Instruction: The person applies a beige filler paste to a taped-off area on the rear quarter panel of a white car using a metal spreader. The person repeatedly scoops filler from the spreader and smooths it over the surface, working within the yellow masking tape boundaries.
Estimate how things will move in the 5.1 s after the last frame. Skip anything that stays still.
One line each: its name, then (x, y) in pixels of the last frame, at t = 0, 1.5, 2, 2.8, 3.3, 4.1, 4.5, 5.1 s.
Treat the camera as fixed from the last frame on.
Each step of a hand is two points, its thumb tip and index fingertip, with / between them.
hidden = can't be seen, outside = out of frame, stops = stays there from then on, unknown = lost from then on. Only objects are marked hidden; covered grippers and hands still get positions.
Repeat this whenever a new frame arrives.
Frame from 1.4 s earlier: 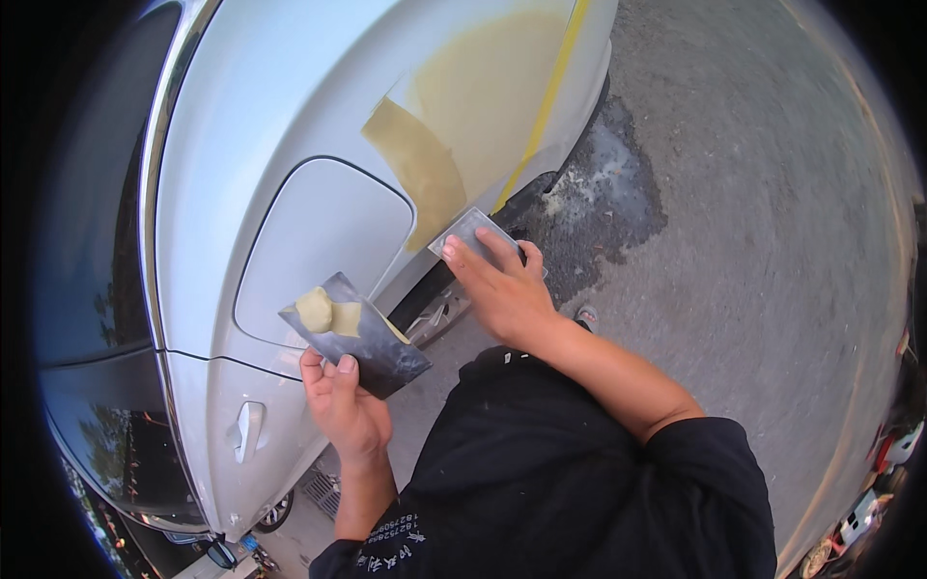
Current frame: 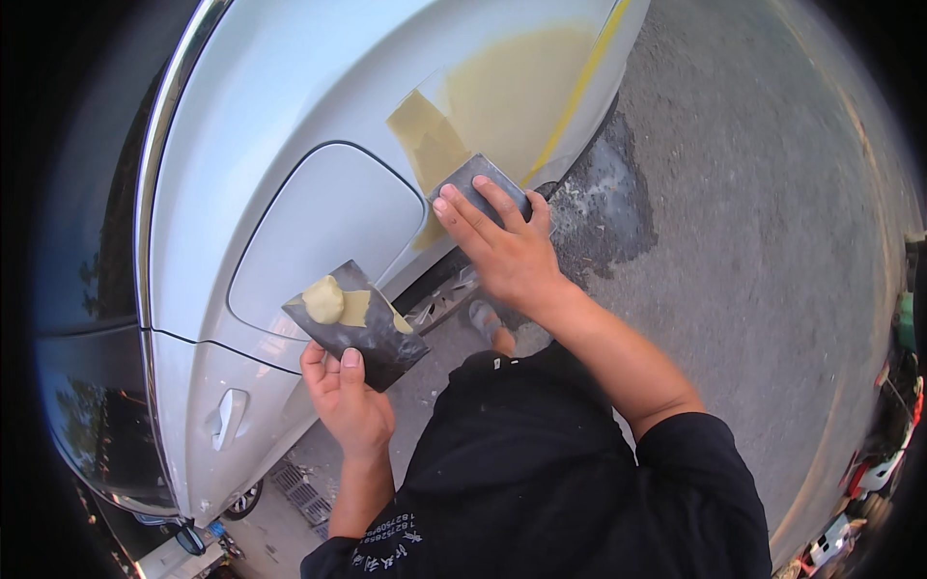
metal spreader: (481, 195) (497, 115) (494, 115) (479, 125) (480, 192) (475, 231) (480, 246) (484, 267)
dark metal plate with beige filler: (356, 326) hidden (368, 329) (369, 327) (367, 322) (351, 313) (357, 308) (348, 292)
right hand: (482, 240)/(447, 208) (493, 160)/(440, 124) (487, 162)/(435, 123) (482, 169)/(427, 127) (477, 234)/(444, 196) (468, 267)/(447, 239) (477, 281)/(457, 249) (483, 317)/(477, 267)

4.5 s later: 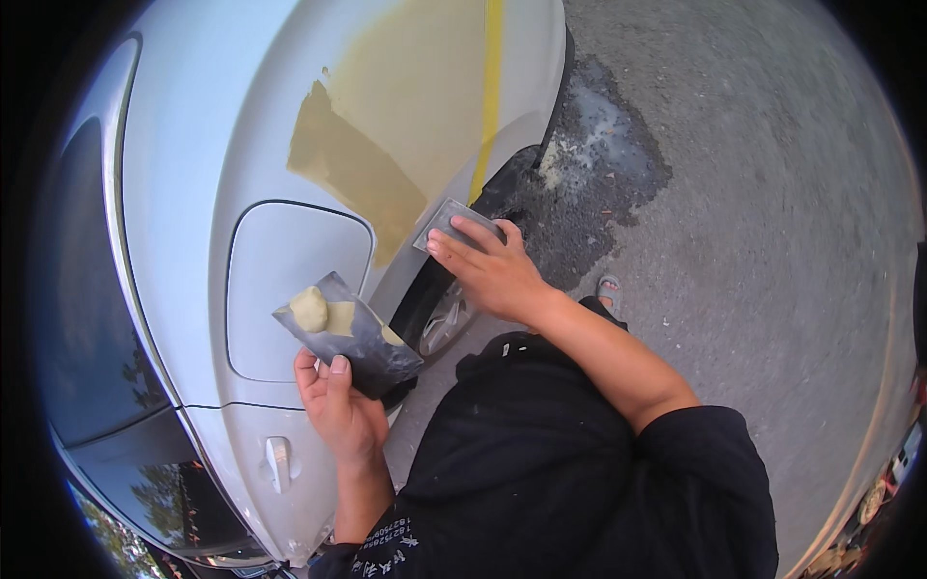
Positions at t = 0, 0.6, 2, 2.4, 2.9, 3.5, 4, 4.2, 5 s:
metal spreader: (459, 234) (458, 256) (479, 116) (399, 51) (390, 63) (385, 47) (410, 108) (423, 129) (455, 206)
dark metal plate with beige filler: (348, 334) (330, 323) (386, 317) (405, 344) (403, 338) (404, 336) (404, 335) (402, 341) (393, 351)
left hand: (336, 361)/(317, 335) (326, 354)/(302, 331) (389, 357)/(357, 331) (405, 375)/(382, 348) (404, 368)/(379, 342) (404, 365)/(381, 338) (401, 365)/(380, 339) (400, 370)/(377, 345) (390, 378)/(362, 355)
right hand: (471, 270)/(434, 245) (478, 307)/(444, 259) (506, 171)/(457, 116) (420, 97)/(362, 67) (398, 109)/(343, 84) (397, 88)/(340, 67) (429, 152)/(374, 125) (446, 173)/(390, 144) (463, 243)/(432, 217)

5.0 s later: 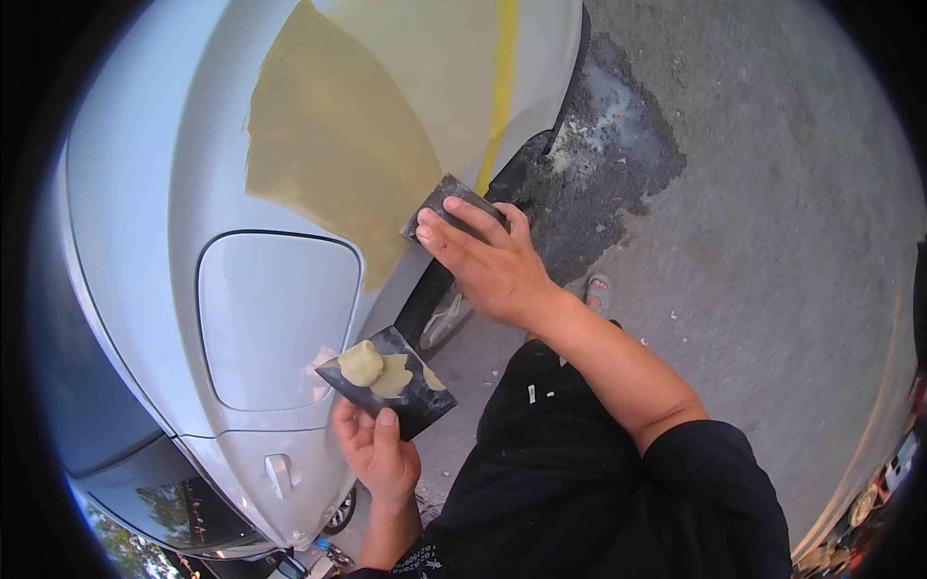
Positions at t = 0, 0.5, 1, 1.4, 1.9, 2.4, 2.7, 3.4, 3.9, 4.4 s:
metal spreader: (453, 216) (469, 237) (456, 250) (451, 245) (449, 265) (443, 258) (466, 222) (479, 219) (468, 336) (454, 218)
dark metal plate with beige filler: (387, 381) (383, 384) (381, 389) (378, 385) (377, 385) (376, 385) (376, 386) (376, 377) (351, 375) (326, 409)
right hand: (463, 258)/(426, 231) (474, 278)/(445, 252) (460, 289)/(433, 271) (454, 284)/(426, 265) (459, 302)/(424, 285) (449, 297)/(414, 279) (472, 266)/(435, 244) (484, 256)/(457, 227) (489, 378)/(460, 342) (443, 262)/(444, 205)

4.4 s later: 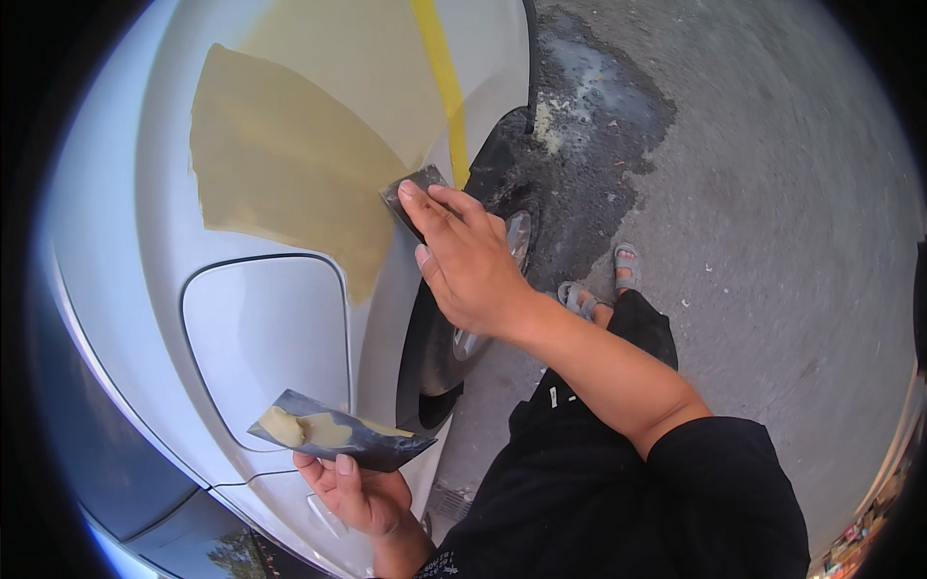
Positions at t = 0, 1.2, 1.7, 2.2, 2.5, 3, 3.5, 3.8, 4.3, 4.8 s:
metal spreader: (427, 204) (449, 192) (450, 368) (482, 255) (471, 234) (408, 161) outside outside outside outside
dark metal plate with beige filler: (339, 433) (335, 419) (353, 395) (329, 359) (330, 317) (353, 260) (335, 327) (384, 358) (384, 358) hidden
left hand: (343, 459)/(302, 423) (341, 450)/(299, 413) (349, 428)/(314, 390) (350, 407)/(300, 378) (355, 375)/(301, 351) (391, 324)/(327, 293) (359, 382)/(305, 360) (396, 402)/(343, 375) (396, 400)/(349, 375) unknown
right hand: (430, 254)/(410, 192) (448, 239)/(434, 184) (478, 407)/(437, 347) (524, 324)/(464, 265) (519, 301)/(434, 287) (501, 246)/(369, 214) (456, 50)/(356, 1) (356, 7)/(275, 5) (326, 33)/(252, 33) (316, 31)/(245, 35)

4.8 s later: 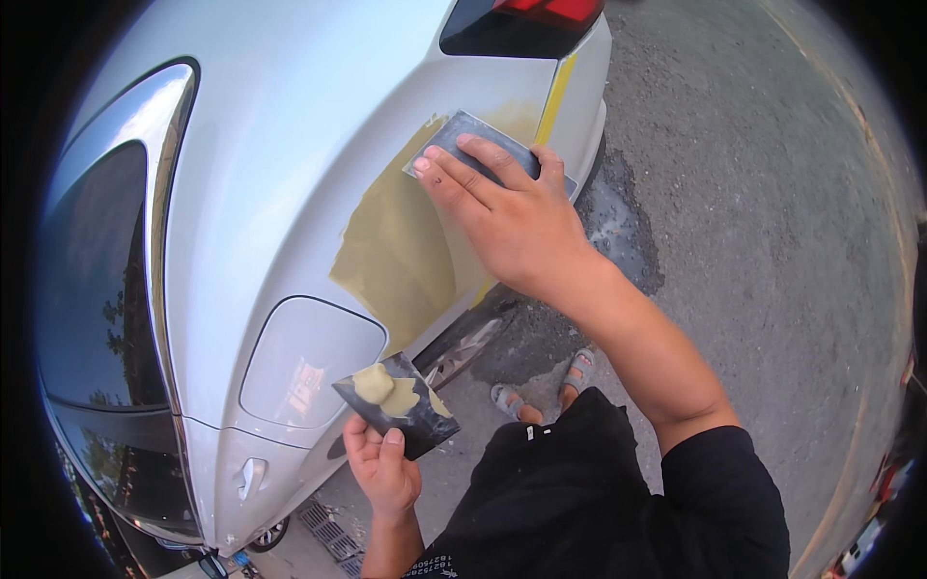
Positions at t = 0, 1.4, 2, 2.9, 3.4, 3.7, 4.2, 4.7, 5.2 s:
metal spreader: (475, 158) (485, 243) (484, 292) (470, 406) (520, 199) (482, 137) (500, 178) (492, 231) (480, 305)
dark metal plate with beige filler: hidden (387, 394) (378, 390) (395, 385) (382, 400) (375, 409) (376, 399) (379, 402) (377, 407)
right hand: (471, 211)/(430, 172) (483, 283)/(455, 247) (479, 324)/(467, 296) (474, 434)/(466, 388) (518, 253)/(497, 205) (477, 187)/(440, 144) (492, 227)/(455, 185) (491, 271)/(460, 234) (475, 336)/(461, 308)

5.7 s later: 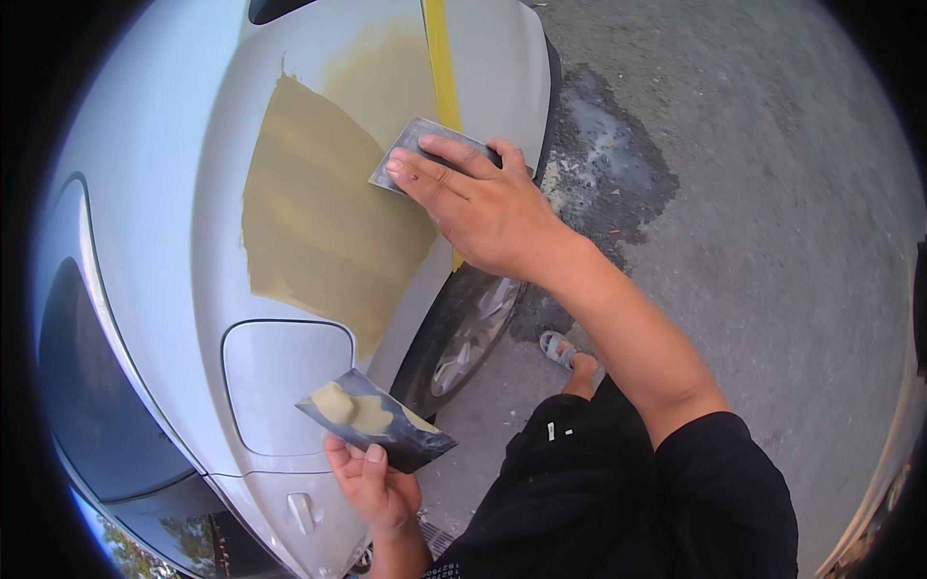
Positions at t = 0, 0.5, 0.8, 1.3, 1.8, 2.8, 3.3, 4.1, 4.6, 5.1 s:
metal spreader: (435, 165) (460, 316) (520, 331) (550, 269) (473, 278) (356, 82) (376, 68) (381, 67) (381, 87) (423, 169)
dark metal plate with beige filler: (374, 420) (372, 401) (372, 366) (382, 342) (388, 311) (407, 376) (409, 378) (409, 371) (399, 372) (386, 369)
left hand: (377, 451)/(340, 414) (377, 429)/(344, 395) (379, 407)/(338, 372) (396, 394)/(348, 365) (405, 382)/(355, 354) (406, 411)/(376, 377) (409, 413)/(377, 378) (408, 406)/(376, 372) (399, 406)/(366, 373) (388, 405)/(352, 369)
right hand: (453, 210)/(406, 175) (474, 357)/(450, 300) (534, 372)/(501, 305) (575, 335)/(517, 314) (517, 333)/(446, 303) (380, 130)/(319, 95) (394, 113)/(338, 80) (401, 112)/(348, 70) (404, 140)/(347, 93) (445, 219)/(401, 167)

